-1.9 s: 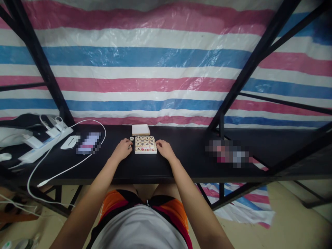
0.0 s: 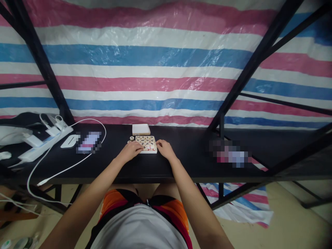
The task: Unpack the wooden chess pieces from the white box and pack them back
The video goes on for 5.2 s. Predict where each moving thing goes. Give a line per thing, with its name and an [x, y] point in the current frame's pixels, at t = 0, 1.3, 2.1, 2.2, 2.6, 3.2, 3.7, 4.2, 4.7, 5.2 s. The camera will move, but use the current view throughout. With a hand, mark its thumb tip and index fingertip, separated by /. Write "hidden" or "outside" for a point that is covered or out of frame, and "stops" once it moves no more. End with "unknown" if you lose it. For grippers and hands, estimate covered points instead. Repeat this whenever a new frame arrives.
left hand: [143, 149]/[144, 151] [143, 148]/[142, 148] [130, 140]/[133, 136] [129, 142]/[132, 137] [131, 144]/[134, 139] [130, 144]/[131, 141] [148, 146]/[149, 145] [154, 150]/[155, 151] [244, 236]/[229, 226] outside/[221, 240]
right hand: [158, 145]/[155, 145] [158, 141]/[155, 140] [152, 148]/[150, 146] [152, 148]/[151, 147] [151, 149]/[149, 149] [159, 145]/[152, 144] [161, 146]/[155, 143] [161, 145]/[156, 144] [163, 140]/[162, 139] [164, 139]/[164, 138]

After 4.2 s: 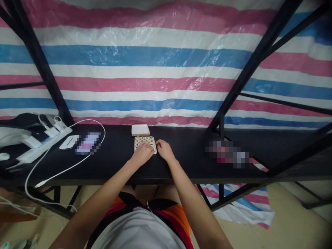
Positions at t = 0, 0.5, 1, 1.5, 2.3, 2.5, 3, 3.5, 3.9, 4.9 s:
yellow printed box lid with white inside: [140, 130] [140, 130] [140, 130] [140, 130] [138, 131] [138, 131] [144, 131] [144, 128] [145, 139] [144, 142]
left hand: [154, 151]/[154, 152] [246, 240]/[230, 230] outside/[221, 245] [164, 142]/[160, 146] [129, 134]/[128, 130] [131, 135]/[129, 136] [134, 137]/[134, 132] [134, 136]/[134, 132] [132, 137]/[138, 134] [139, 142]/[134, 142]
right hand: [161, 146]/[156, 145] [163, 140]/[162, 140] [164, 140]/[164, 139] unknown

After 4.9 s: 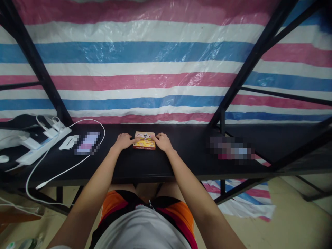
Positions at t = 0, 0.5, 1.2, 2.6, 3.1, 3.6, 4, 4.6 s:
white box tray of chess pieces: [144, 143] [144, 138] [145, 135] [146, 131] [146, 132] [145, 133] [147, 139] hidden
yellow printed box lid with white inside: [144, 140] [144, 135] [145, 132] [146, 131] [145, 132] [145, 131] [147, 136] [147, 135]
left hand: [140, 140]/[134, 140] [143, 140]/[138, 132] [141, 137]/[140, 132] [140, 134]/[135, 125] [141, 136]/[138, 134] stops
right hand: [152, 137]/[154, 139] [148, 139]/[151, 131] [149, 138]/[151, 132] [150, 136]/[151, 134] [152, 135]/[153, 130] [151, 136]/[153, 132] stops

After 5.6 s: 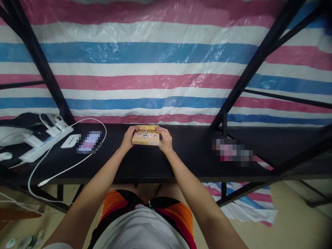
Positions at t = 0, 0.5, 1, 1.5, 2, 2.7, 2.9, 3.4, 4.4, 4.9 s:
white box tray of chess pieces: hidden hidden [146, 131] hidden hidden [150, 129] [150, 129] [149, 135] [146, 143] [146, 143]
yellow printed box lid with white inside: [146, 136] [146, 137] [145, 130] [150, 130] [147, 134] [150, 130] [151, 135] [147, 134] [148, 132] [152, 125]
left hand: [138, 137]/[138, 133] [142, 140]/[142, 131] [141, 136]/[141, 132] [149, 142]/[151, 134] [139, 130]/[139, 130] [139, 133]/[139, 128] [136, 133]/[140, 127] [139, 131]/[137, 127] stops
right hand: [156, 135]/[154, 132] [156, 139]/[154, 132] [151, 136]/[151, 132] [148, 136]/[146, 134] [156, 132]/[154, 133] [158, 134]/[159, 127] [157, 135]/[158, 129] [155, 134]/[156, 129] [157, 131]/[154, 132] [159, 130]/[160, 125]

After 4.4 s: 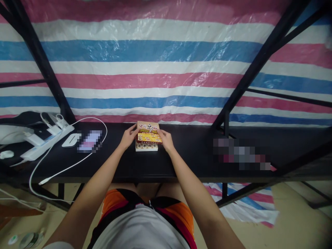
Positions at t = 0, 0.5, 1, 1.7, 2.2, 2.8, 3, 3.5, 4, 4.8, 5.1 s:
yellow printed box lid with white inside: [149, 131] [153, 125] [148, 129] [147, 129] stops
left hand: [139, 129]/[137, 125] [139, 130]/[138, 125] [136, 128]/[136, 124] [138, 133]/[139, 133] [139, 133]/[140, 135] stops
right hand: [158, 130]/[154, 131] [160, 129]/[161, 124] [159, 130]/[157, 126] [155, 133]/[154, 131] [154, 133]/[152, 133] [154, 134]/[152, 133] [154, 134]/[152, 134] [153, 135]/[153, 133] [154, 135]/[152, 134] [152, 137]/[152, 134] [150, 139]/[149, 140]

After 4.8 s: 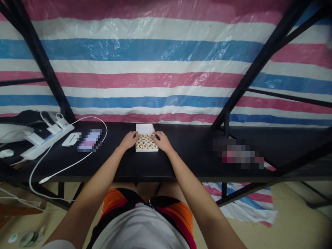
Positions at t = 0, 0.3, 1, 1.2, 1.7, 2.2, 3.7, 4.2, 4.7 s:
right hand: [152, 136]/[152, 133] [150, 138]/[149, 139] [152, 135]/[150, 137] [152, 135]/[149, 137] [151, 136]/[150, 137] [151, 135]/[149, 138] [161, 136]/[159, 132] [152, 140]/[152, 138] [161, 133]/[160, 133]

